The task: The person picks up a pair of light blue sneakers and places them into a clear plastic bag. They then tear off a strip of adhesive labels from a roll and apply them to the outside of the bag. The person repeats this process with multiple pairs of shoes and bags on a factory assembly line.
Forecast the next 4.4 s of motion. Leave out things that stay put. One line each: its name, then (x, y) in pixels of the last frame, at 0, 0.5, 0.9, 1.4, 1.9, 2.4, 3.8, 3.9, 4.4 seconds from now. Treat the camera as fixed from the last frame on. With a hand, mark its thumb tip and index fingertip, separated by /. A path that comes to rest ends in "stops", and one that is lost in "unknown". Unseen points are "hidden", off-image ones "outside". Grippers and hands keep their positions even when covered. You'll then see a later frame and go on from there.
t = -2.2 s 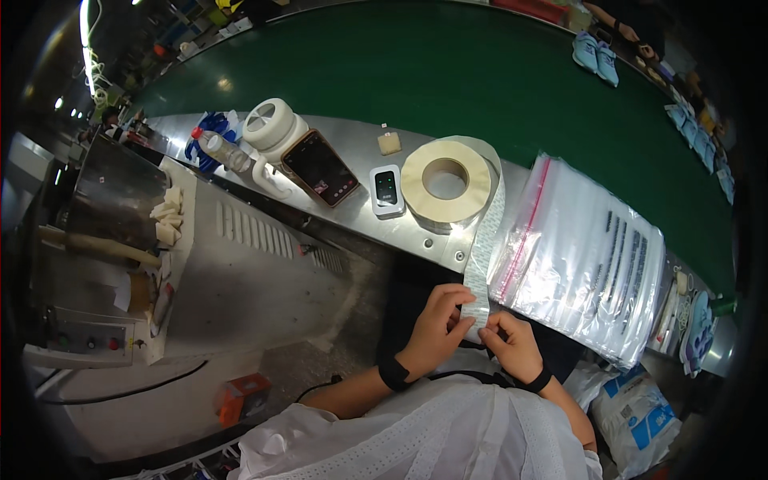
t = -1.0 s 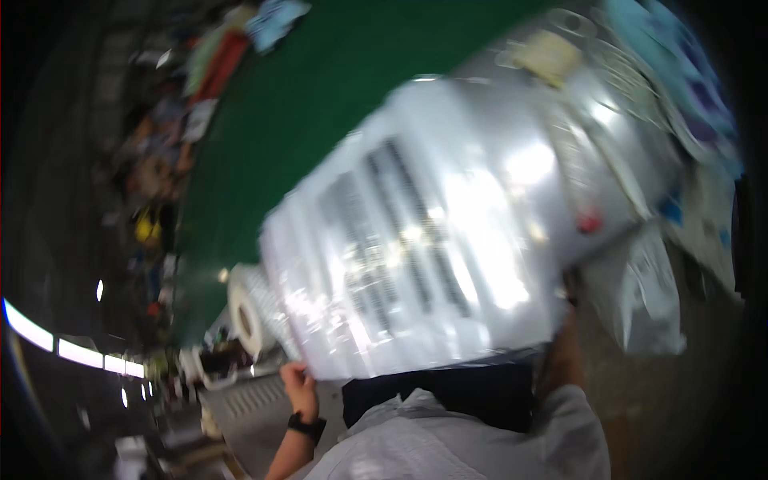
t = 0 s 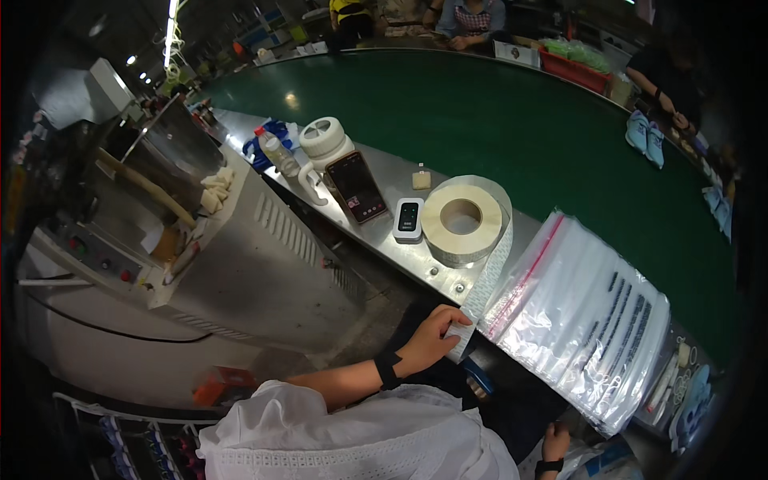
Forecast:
clear plastic zip bag: (578, 318) (578, 318) (578, 318) (578, 318) (578, 318) (578, 318) (596, 322) (596, 323) (594, 316)
small white label: hidden hidden hidden hidden (463, 333) (480, 387) (508, 373) (511, 362) hidden
left hand: (458, 340)/(467, 321) (461, 337)/(473, 310) (444, 348)/(452, 335) (449, 336)/(452, 333) (452, 323)/(463, 318) (477, 379)/(506, 356) (508, 360)/(528, 336) (511, 347)/(527, 329) (564, 302)/(570, 310)
right hand: (554, 426)/(553, 427) (461, 361)/(464, 360) (453, 351)/(458, 348) (455, 354)/(462, 351) (471, 369)/(478, 363) (557, 421)/(595, 396) (547, 339)/(556, 340) (563, 338)/(561, 339) (588, 341)/(579, 340)

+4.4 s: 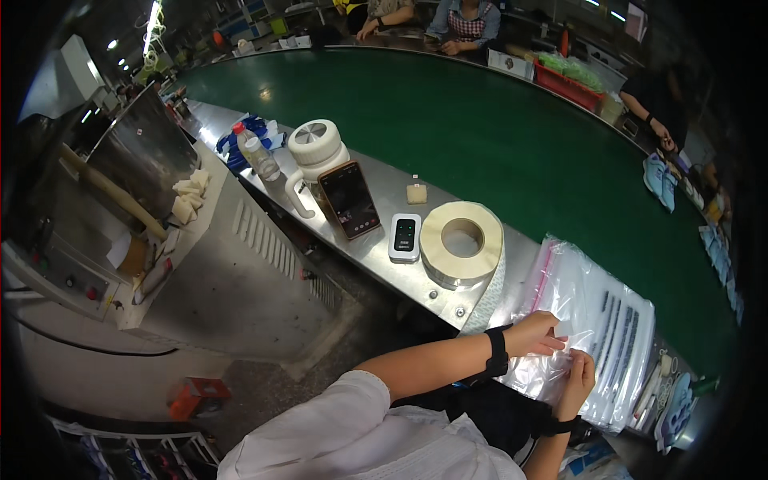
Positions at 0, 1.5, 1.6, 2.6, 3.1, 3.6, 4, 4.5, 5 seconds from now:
clear plastic zip bag: (582, 330) (606, 359) stops
clear plastic zip bag: hidden (563, 322) (563, 322) (563, 322) (563, 322) (563, 322) (566, 323) (575, 328) (578, 332)
small white label: hidden hidden hidden hidden hidden (511, 389) (495, 397) (532, 374) hidden
left hand: (557, 320)/(562, 327) (425, 352)/(430, 352) (422, 352)/(426, 350) (481, 359)/(482, 359) (483, 378)/(487, 368) (502, 378)/(514, 358) (491, 390)/(504, 362) (529, 363)/(536, 347) (571, 329)/(568, 334)
right hand: (580, 357)/(572, 355) (575, 397)/(606, 376) (567, 392)/(598, 371) (489, 390)/(488, 385) (487, 387)/(489, 381) (535, 372)/(544, 359) (526, 357)/(540, 359) (549, 362)/(551, 364) (588, 362)/(583, 364)

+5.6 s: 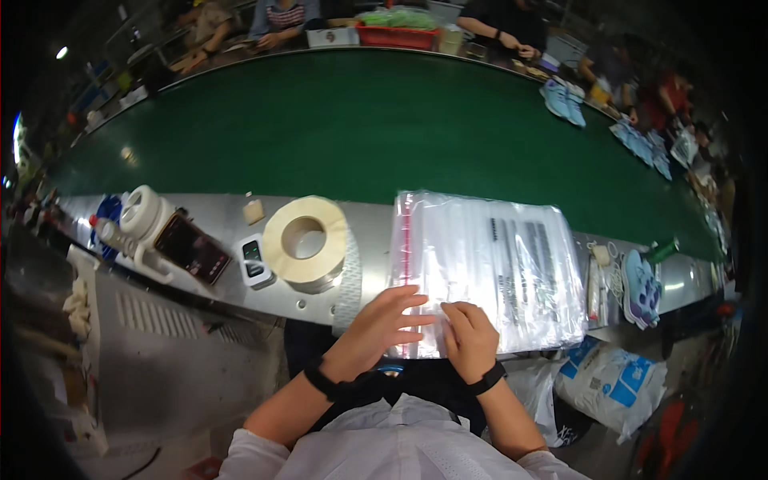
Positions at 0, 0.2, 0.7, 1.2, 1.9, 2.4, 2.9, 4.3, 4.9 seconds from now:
clear plastic zip bag: (462, 274) (464, 276) (533, 269) (525, 275) (531, 274) stops
small white label: hidden hidden hidden hidden hidden hidden hidden (431, 366) (454, 342)
left hand: (406, 298)/(415, 287) (394, 307)/(407, 297) (347, 335)/(364, 329) (356, 348)/(348, 337) (368, 333)/(379, 327) (312, 305)/(312, 291) (375, 365)/(372, 353) (426, 364)/(422, 329) (445, 336)/(438, 321)
right hand: (452, 326)/(452, 304) (506, 292)/(492, 290) (577, 319)/(576, 315) (565, 327)/(578, 312) (399, 360)/(402, 360) (410, 396)/(416, 393) (377, 360)/(383, 357) (448, 320)/(457, 311) (462, 309)/(464, 314)

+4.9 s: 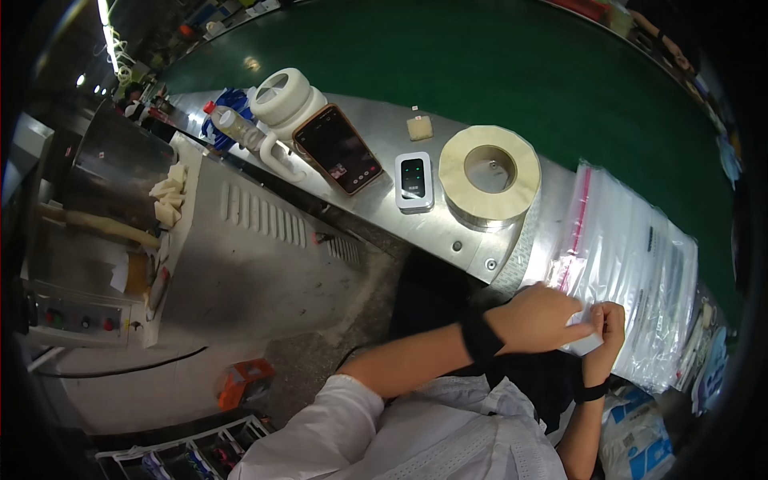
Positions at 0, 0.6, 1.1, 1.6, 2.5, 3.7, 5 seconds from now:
clear plastic zip bag: (616, 270) (615, 269) (617, 278) (662, 307) (664, 305) (664, 305) hidden
clear plastic zip bag: hidden hidden hidden (609, 273) (609, 273) (609, 268) (667, 280)
left hand: (581, 333)/(577, 313) (630, 275)/(617, 286) (528, 319)/(540, 300) (475, 312)/(479, 295) (473, 254)/(479, 238) (533, 357)/(546, 321) (450, 285)/(462, 285)
right hand: (600, 310)/(599, 315) (615, 318)/(620, 302) (634, 327)/(624, 316) (667, 388)/(678, 392) (531, 389)/(536, 393) (582, 304)/(589, 306) (672, 354)/(672, 352)

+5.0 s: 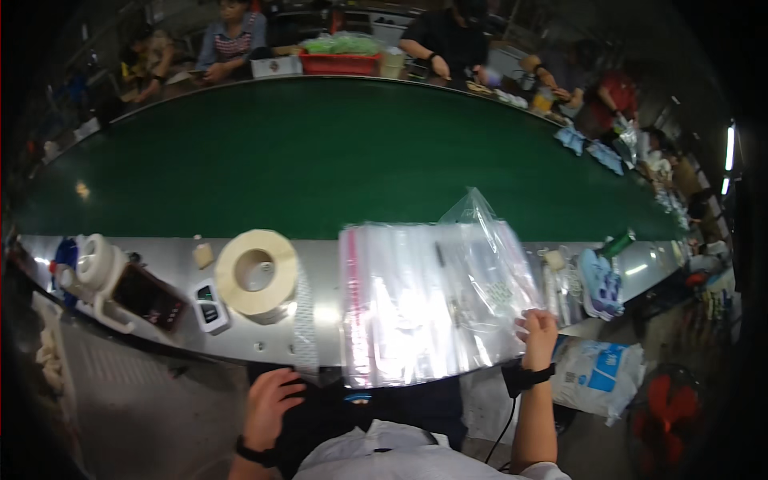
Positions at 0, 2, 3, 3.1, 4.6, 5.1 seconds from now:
clear plastic zip bag: (486, 266) (490, 292) (490, 292) (490, 292) hidden hidden
clear plastic zip bag: (402, 306) (400, 300) (398, 303) (401, 297) (489, 290) (489, 290)
small white label: hidden (370, 395) (395, 315) hidden hidden hidden
left hand: (274, 376)/(286, 371) (359, 386)/(363, 372) (388, 302)/(402, 309) (401, 304)/(405, 309) (342, 380)/(352, 382) (263, 329)/(270, 318)
right hand: (530, 314)/(531, 311) (394, 342)/(404, 337) (440, 329)/(435, 329) (443, 327)/(437, 325) (386, 386)/(380, 385) (390, 397)/(395, 399)

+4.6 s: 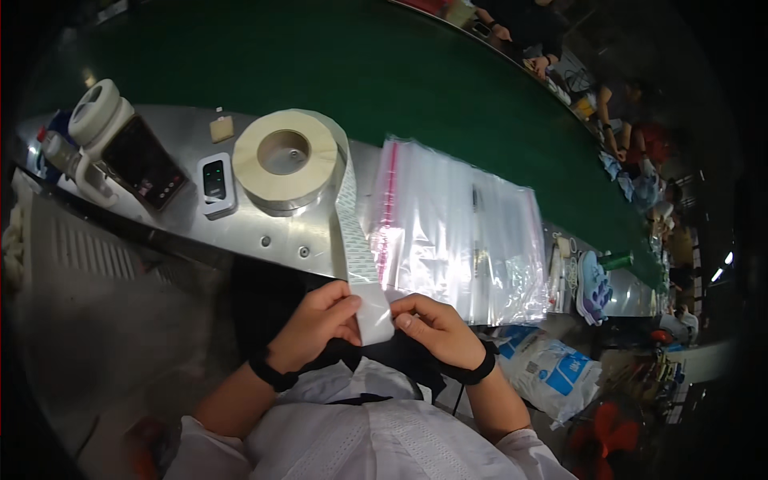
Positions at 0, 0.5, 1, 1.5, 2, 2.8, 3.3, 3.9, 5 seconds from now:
clear plastic zip bag: (432, 230) (432, 230) (432, 230) (432, 230) (434, 223) (438, 224) (490, 241) (526, 249) (524, 241)
small white label: hidden hidden hidden (343, 307) (387, 336) hidden hidden hidden hidden
left hand: (356, 300)/(364, 305) (276, 222)/(285, 212) (353, 310)/(353, 303) (326, 288)/(325, 289) (379, 327)/(385, 287) (436, 234)/(432, 240) (299, 279)/(321, 272) (330, 321)/(327, 319) (367, 292)/(364, 282)
right hand: (403, 317)/(394, 315) (400, 330)/(405, 334) (365, 313)/(365, 309) (357, 318)/(358, 313) (402, 272)/(415, 271) (440, 280)/(444, 255) (516, 268)/(505, 262) (464, 303)/(485, 274) (371, 292)/(368, 294)

